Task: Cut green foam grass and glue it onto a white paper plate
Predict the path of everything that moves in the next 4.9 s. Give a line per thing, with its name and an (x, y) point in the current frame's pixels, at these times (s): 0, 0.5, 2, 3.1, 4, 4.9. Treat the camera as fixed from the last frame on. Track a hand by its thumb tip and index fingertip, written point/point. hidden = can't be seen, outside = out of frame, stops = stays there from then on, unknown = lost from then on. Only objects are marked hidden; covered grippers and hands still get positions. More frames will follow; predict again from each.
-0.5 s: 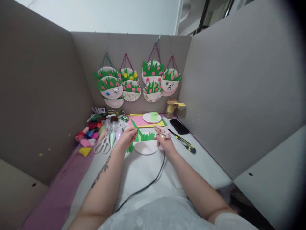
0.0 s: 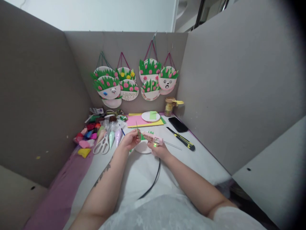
pink hot glue gun: (153, 140) (152, 140) (150, 144) (165, 130) (162, 132) (162, 134)
white paper plate pocket with green grass: (144, 145) (144, 145) (144, 145) (145, 134) (143, 137) (142, 136)
green foam grass blade: (137, 129) (138, 128) (134, 129) (129, 121) (145, 129) (150, 132)
left hand: (141, 132)/(138, 132) (141, 132)/(139, 132) (137, 131)/(134, 132) (136, 127)/(136, 130) (146, 134)/(146, 135) (149, 136)/(150, 138)
right hand: (148, 145)/(150, 140) (146, 146)/(147, 140) (145, 150)/(145, 149) (158, 135)/(160, 134) (155, 138)/(158, 134) (155, 138)/(156, 134)

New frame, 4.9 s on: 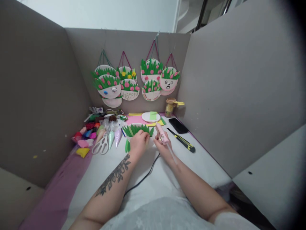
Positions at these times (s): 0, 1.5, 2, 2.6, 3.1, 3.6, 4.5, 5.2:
pink hot glue gun: (162, 135) (161, 134) (162, 133) (163, 134) (163, 133) (166, 131) (172, 128) (173, 130)
white paper plate pocket with green grass: (143, 137) (143, 135) (143, 136) (143, 138) (143, 137) (150, 132) (149, 132) (153, 129)
left hand: (149, 136)/(150, 138) (150, 138)/(150, 137) (148, 139)/(146, 139) (147, 141)/(147, 139) (148, 139)/(145, 138) (133, 129)/(132, 129) (135, 134)/(134, 136) (140, 133)/(138, 136)

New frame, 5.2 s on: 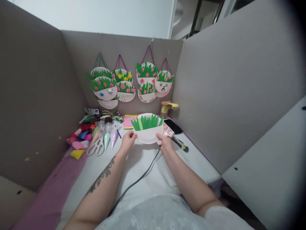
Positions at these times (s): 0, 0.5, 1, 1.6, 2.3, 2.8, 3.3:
white paper plate pocket with green grass: (148, 130) (145, 131) (145, 130) (143, 136) (143, 137) (145, 134) (146, 133)
left hand: (136, 134)/(134, 137) (131, 134)/(130, 136) (123, 132)/(124, 135) (122, 142)/(122, 142) (120, 139)/(120, 141) (125, 140)/(127, 138) (127, 140)/(130, 139)
right hand: (155, 134)/(159, 130) (159, 132)/(162, 130) (157, 134)/(159, 133) (155, 137)/(158, 137) (154, 137)/(157, 136) (157, 136)/(160, 135) (157, 134)/(161, 134)

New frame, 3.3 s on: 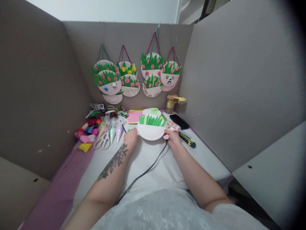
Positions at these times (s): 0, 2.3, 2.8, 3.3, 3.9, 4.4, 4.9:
bunch of green foam grass blades: hidden (135, 139) (134, 139) (125, 124) (126, 125) (133, 130) (131, 131)
left hand: (132, 134)/(134, 133) (136, 138)/(133, 139) (135, 135)/(129, 132) (125, 125)/(126, 121) (127, 125)/(129, 123) (131, 133)/(131, 134) (128, 133)/(129, 132)

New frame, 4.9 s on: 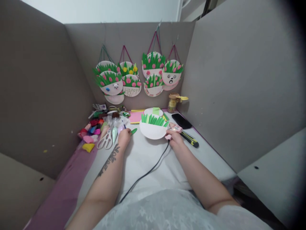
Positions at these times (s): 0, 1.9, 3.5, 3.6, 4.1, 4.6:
pink hot glue gun: (175, 128) (173, 127) (157, 136) (156, 137) (155, 138) (154, 139)
white paper plate pocket with green grass: (153, 127) (152, 128) (149, 141) stops
green foam grass blade: hidden (129, 120) (138, 130) stops
bunch of green foam grass blades: (133, 132) (125, 139) stops
left hand: (130, 133)/(131, 132) (128, 124)/(128, 125) (142, 126)/(140, 128) (143, 126)/(141, 128) stops
right hand: (165, 129)/(170, 129) (164, 130)/(169, 129) (152, 141)/(151, 135) (151, 141)/(151, 138) (150, 141)/(154, 142) (149, 143)/(154, 144)

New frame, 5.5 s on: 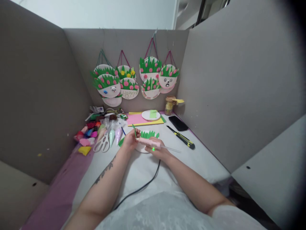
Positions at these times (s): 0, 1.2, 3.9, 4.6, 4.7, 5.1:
pink hot glue gun: (150, 143) (151, 142) hidden (165, 131) stops
green foam grass blade: (135, 132) (134, 131) (143, 125) (145, 125) stops
left hand: (138, 129)/(136, 131) (138, 128)/(136, 130) (144, 129)/(144, 133) stops

